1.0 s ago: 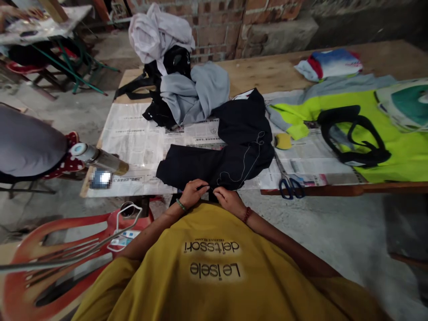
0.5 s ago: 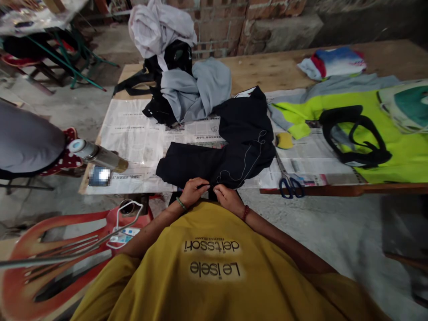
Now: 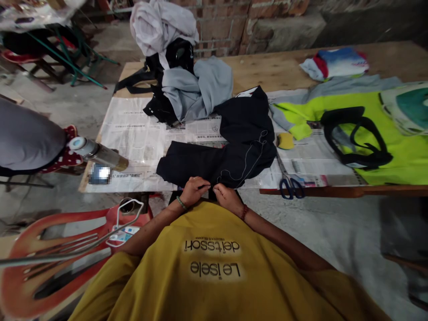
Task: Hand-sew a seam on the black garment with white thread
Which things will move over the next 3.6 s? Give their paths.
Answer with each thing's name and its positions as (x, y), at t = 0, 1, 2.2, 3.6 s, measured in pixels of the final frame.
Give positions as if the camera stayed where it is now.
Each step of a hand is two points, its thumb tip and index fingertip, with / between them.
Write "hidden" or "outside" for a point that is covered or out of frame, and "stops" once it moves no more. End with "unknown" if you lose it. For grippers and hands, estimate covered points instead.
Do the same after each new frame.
needle with white thread: (226, 173) (220, 175) (232, 175) (212, 177)
right hand: (215, 190)/(213, 193) (211, 190)/(209, 192) (252, 202)/(251, 204) (205, 173)/(206, 173)

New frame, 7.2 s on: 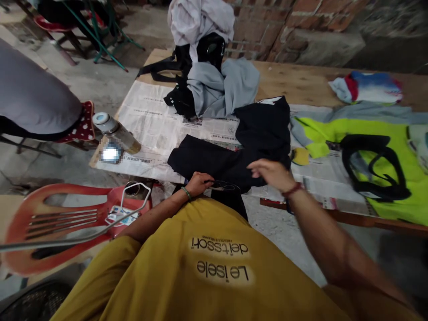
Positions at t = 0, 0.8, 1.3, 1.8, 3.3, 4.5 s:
needle with white thread: (233, 183) (229, 160) (270, 140) (235, 169) (239, 171) (239, 170)
left hand: (213, 182)/(215, 182) (213, 182)/(214, 182) (212, 182)/(215, 182) (213, 186)/(215, 183) (207, 182)/(206, 182) (200, 180)/(202, 176)
right hand: (242, 169)/(238, 170) (238, 151)/(237, 152) (274, 100)/(276, 104) (244, 172)/(237, 163) (237, 186)/(235, 187) (239, 185)/(238, 187)

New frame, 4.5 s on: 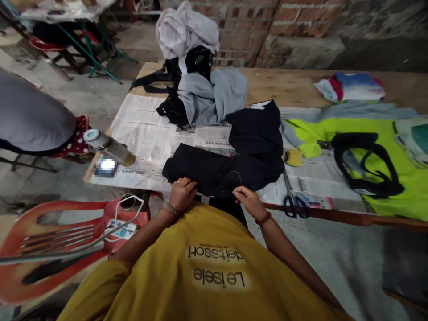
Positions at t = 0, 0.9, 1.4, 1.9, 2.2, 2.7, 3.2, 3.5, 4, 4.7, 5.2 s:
left hand: (196, 189)/(197, 184) (177, 189)/(180, 188) (175, 189)/(178, 189) (172, 192)/(176, 191) (170, 184)/(174, 181) (168, 179)/(171, 177) (169, 180)/(172, 176) (182, 184)/(187, 176) (220, 195)/(220, 191) (218, 194)/(220, 192) (218, 196)/(219, 197)
right hand: (234, 192)/(233, 193) (248, 192)/(247, 193) (249, 190)/(248, 192) (248, 190)/(248, 191) (245, 187)/(245, 188) (242, 189)/(241, 191) (240, 192)/(238, 194) (240, 195)/(238, 197) (241, 198)/(239, 200) (242, 202)/(238, 204) (241, 193)/(235, 193)

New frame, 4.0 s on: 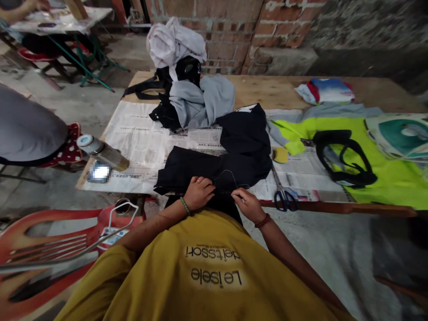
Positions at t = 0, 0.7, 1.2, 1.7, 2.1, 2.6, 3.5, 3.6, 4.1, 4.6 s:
needle with white thread: (229, 177) (228, 179) (225, 180) (220, 184) (218, 188) (216, 190) (219, 183) (223, 178) (221, 177) (222, 174)
left hand: (214, 193)/(214, 189) (212, 192)/(213, 191) (212, 195)/(213, 196) (212, 195)/(213, 196) (212, 195)/(214, 196) (213, 197)/(214, 197) (210, 191)/(211, 193) (209, 190)/(210, 193) (208, 189)/(209, 191) (208, 182)/(210, 183)
right hand: (234, 195)/(232, 197) (234, 199)/(231, 200) (233, 190)/(227, 190) (223, 190)/(218, 193) (221, 188)/(215, 190) (215, 187)/(215, 187) (223, 179)/(217, 177) (229, 177)/(225, 172) (210, 192)/(209, 192) (214, 183)/(212, 184)

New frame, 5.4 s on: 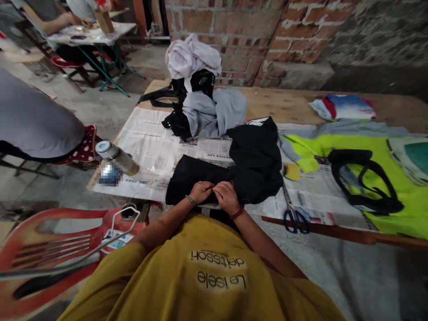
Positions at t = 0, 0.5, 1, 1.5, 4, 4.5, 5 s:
needle with white thread: (217, 185) (218, 187) (226, 179) (217, 180) hidden hidden hidden
right hand: (215, 190)/(212, 191) (220, 186)/(217, 189) (227, 177)/(227, 176) (217, 175)/(211, 173) unknown

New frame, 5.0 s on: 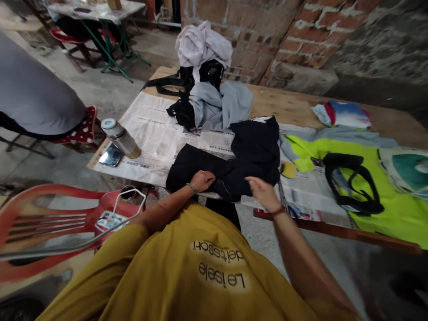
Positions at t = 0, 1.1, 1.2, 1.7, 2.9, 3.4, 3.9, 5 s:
needle with white thread: hidden (241, 171) (231, 185) (222, 185) (222, 181) (220, 180) (217, 182) (212, 180)

